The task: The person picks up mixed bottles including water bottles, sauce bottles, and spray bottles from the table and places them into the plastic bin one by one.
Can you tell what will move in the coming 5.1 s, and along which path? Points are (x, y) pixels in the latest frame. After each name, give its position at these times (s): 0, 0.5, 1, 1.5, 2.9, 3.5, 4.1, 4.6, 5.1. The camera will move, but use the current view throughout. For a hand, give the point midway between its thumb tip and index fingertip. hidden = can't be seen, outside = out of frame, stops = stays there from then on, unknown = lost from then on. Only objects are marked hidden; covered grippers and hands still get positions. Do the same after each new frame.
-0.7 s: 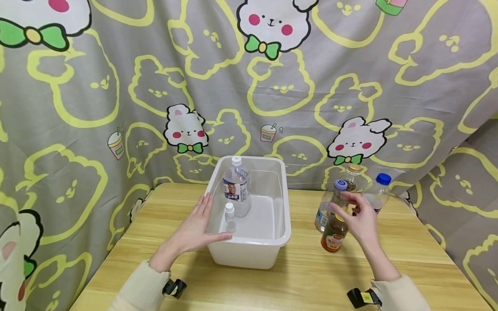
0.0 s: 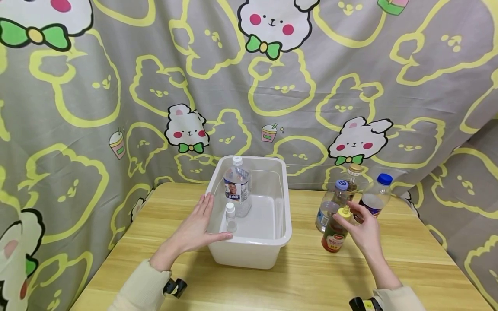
sauce bottle with yellow cap: (336, 232) (336, 231) (336, 231) (336, 231) (334, 234) (333, 235) (331, 233) (323, 229) (307, 223)
right hand: (344, 211) (345, 213) (346, 215) (346, 215) (346, 217) (345, 215) (347, 213) (341, 204) (324, 196)

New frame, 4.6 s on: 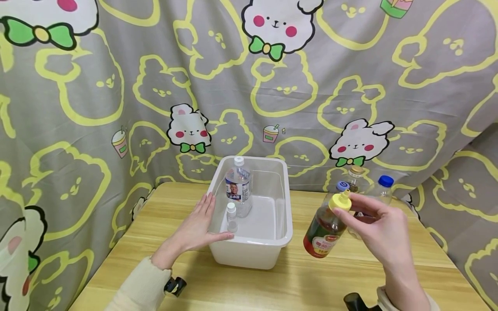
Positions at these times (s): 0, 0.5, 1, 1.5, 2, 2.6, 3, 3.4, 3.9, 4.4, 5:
sauce bottle with yellow cap: (325, 229) (310, 223) (290, 215) (270, 208) (256, 208) (242, 214) (237, 217) (231, 220) (226, 224) (225, 226) (224, 229)
right hand: (342, 205) (326, 196) (303, 188) (277, 182) (257, 185) (240, 194) (233, 199) (227, 203) (222, 209) (221, 214) (219, 219)

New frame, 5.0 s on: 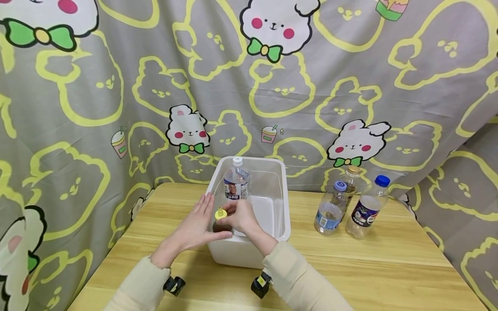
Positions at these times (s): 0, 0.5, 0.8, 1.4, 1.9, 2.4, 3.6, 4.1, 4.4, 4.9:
right hand: (218, 219) (218, 223) (218, 224) (219, 225) (219, 223) (228, 220) (278, 213) (302, 212) (314, 209) (331, 205)

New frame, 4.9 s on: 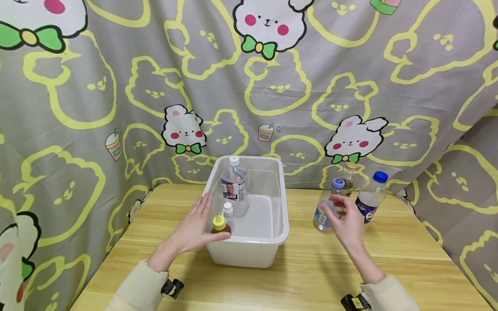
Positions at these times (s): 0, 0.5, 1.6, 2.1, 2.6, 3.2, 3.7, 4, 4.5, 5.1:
clear water bottle with light blue label: (329, 206) (329, 206) (328, 206) (328, 206) (327, 206) (323, 206) (321, 206) (318, 205) (314, 200) (309, 191)
right hand: (329, 203) (337, 194) (340, 184) (340, 184) (338, 184) (334, 183) (330, 182) (327, 179) (321, 174) (319, 163)

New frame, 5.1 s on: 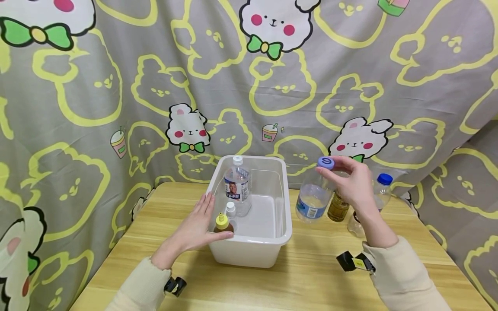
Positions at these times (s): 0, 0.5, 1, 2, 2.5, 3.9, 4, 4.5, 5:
clear water bottle with light blue label: (314, 192) (309, 180) (298, 168) (273, 162) (268, 168) (265, 186) (265, 187) stops
right hand: (324, 164) (318, 150) (306, 136) (276, 133) (270, 139) (266, 160) (266, 160) (266, 163) (266, 166)

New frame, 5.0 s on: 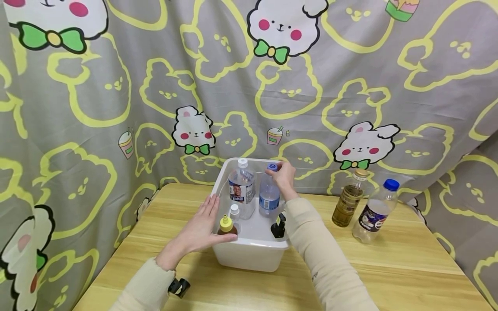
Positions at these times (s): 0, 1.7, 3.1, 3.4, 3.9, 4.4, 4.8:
right hand: (271, 169) (269, 168) (273, 154) (280, 156) (297, 166) (311, 179) (321, 191)

